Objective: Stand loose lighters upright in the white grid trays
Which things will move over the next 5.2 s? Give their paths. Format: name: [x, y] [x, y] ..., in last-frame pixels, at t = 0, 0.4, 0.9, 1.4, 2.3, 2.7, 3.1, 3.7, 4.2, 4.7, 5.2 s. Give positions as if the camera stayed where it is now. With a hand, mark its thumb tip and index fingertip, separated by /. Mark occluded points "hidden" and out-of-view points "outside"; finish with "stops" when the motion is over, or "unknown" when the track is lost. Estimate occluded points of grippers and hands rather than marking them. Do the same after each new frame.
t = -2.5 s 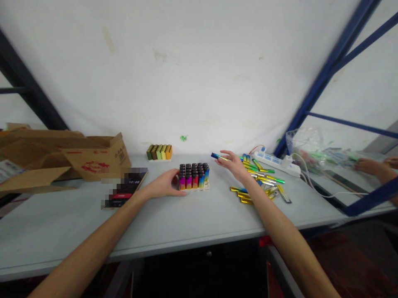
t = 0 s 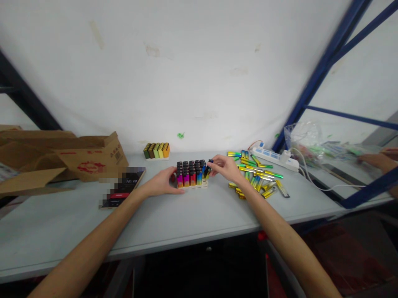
blue and gold lighter: hidden hidden hidden hidden hidden [237, 147] [223, 154] [218, 162] [217, 162] [213, 167] [207, 175]
right hand: [208, 164]/[210, 165] [205, 173]/[211, 173] [202, 178]/[209, 179] [206, 179]/[208, 179] [235, 159]/[235, 158] [237, 144]/[237, 145] [219, 151]/[221, 153] [215, 155]/[218, 165] [217, 150]/[212, 163] [210, 165]/[211, 165] [206, 178]/[208, 174]

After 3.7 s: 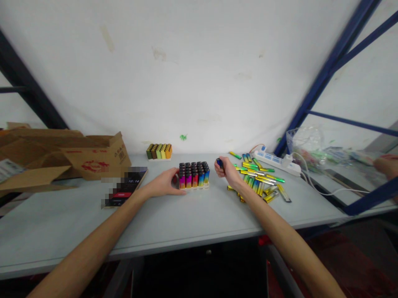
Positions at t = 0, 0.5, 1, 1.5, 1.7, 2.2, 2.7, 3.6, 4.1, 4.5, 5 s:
white grid tray filled with pink and blue lighters: [194, 180] [194, 180] [194, 180] [194, 180] [194, 180] [194, 180] [193, 172] [191, 161] stops
blue and gold lighter: [220, 165] [219, 164] [215, 170] [209, 177] [207, 178] [208, 177] [207, 168] [202, 160] stops
left hand: [186, 193]/[183, 177] [186, 193]/[184, 176] [185, 193]/[184, 175] [185, 194]/[184, 175] [185, 193]/[184, 175] [187, 193]/[184, 176] [186, 182]/[182, 169] [183, 172]/[177, 163] [192, 192]/[192, 178] stops
right hand: [217, 158]/[220, 167] [219, 153]/[214, 165] [212, 167]/[213, 167] [208, 180]/[210, 176] [205, 181]/[210, 174] [204, 190]/[204, 163] [204, 181]/[204, 155] [211, 168]/[209, 157] [247, 152]/[245, 151] [237, 162]/[235, 159] [246, 166]/[240, 159]

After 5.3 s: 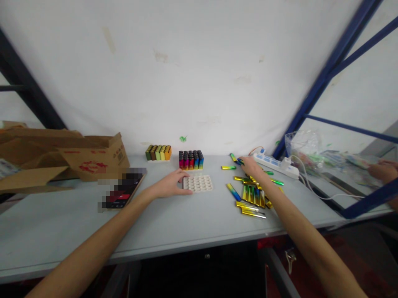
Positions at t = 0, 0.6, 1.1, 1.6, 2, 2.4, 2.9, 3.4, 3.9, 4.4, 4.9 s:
blue and gold lighter: [241, 161] [227, 170] [215, 167] [216, 170] [218, 171] [216, 163] [188, 167] [190, 174] stops
blue and gold lighter: hidden [225, 176] [225, 176] [225, 176] [225, 176] [225, 176] [225, 176] [225, 176] [225, 176] [223, 174] [216, 161]
right hand: [244, 164]/[238, 160] [224, 174]/[219, 169] [211, 169]/[214, 164] [206, 166]/[217, 176] [211, 169]/[220, 176] [207, 161]/[215, 169] [186, 170]/[188, 174] [188, 176]/[192, 178] [190, 180]/[192, 174] [223, 177]/[223, 175] [212, 163]/[211, 160]

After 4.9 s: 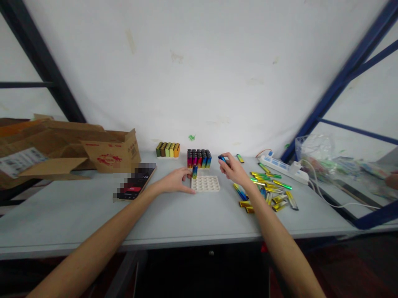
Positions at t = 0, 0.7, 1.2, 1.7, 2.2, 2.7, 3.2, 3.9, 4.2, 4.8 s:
blue and gold lighter: [224, 160] [217, 169] [218, 168] [203, 173] [198, 175] stops
blue and gold lighter: [239, 191] [239, 191] [239, 191] [239, 191] [239, 191] [239, 191] [240, 192] [220, 155] [216, 163] [216, 164]
right hand: [220, 162]/[219, 159] [215, 160]/[217, 174] [216, 157]/[215, 172] [200, 172]/[201, 169] [199, 175]/[198, 173] [196, 178]/[199, 175] [237, 190]/[237, 184] [217, 158]/[219, 154] [212, 165]/[213, 162] [212, 160]/[213, 168]

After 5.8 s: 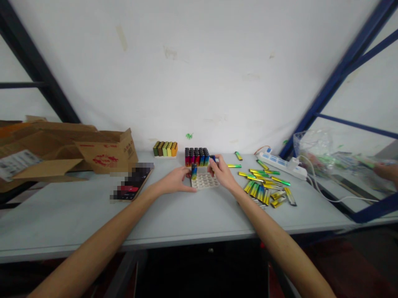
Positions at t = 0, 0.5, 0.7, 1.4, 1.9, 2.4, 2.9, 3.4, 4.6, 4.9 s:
blue and gold lighter: [213, 163] [197, 171] [195, 173] stops
blue and gold lighter: [255, 190] [255, 190] [255, 190] [255, 190] [255, 190] [260, 190] [258, 181] [225, 158] [220, 167] [220, 167]
right hand: [209, 160]/[207, 163] [197, 172]/[196, 171] [197, 173]/[195, 174] [217, 165]/[218, 166] [265, 193]/[264, 187] [255, 193]/[257, 183] [255, 183]/[257, 166] [221, 157]/[221, 159] [213, 163]/[220, 173] [212, 162]/[218, 172]

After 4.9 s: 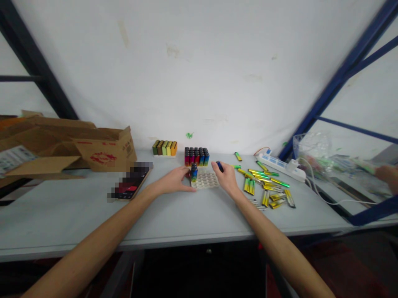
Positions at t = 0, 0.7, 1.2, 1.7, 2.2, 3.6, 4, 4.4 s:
blue and gold lighter: [220, 167] [199, 176] [194, 177] stops
green and gold lighter: hidden hidden hidden hidden hidden [246, 177] [232, 171] [217, 170]
right hand: [212, 163]/[217, 172] [197, 177]/[198, 176] [194, 179]/[196, 176] [225, 170]/[226, 172] [271, 190]/[270, 180] [241, 185]/[242, 171] [230, 168]/[226, 161] [214, 165]/[212, 166]

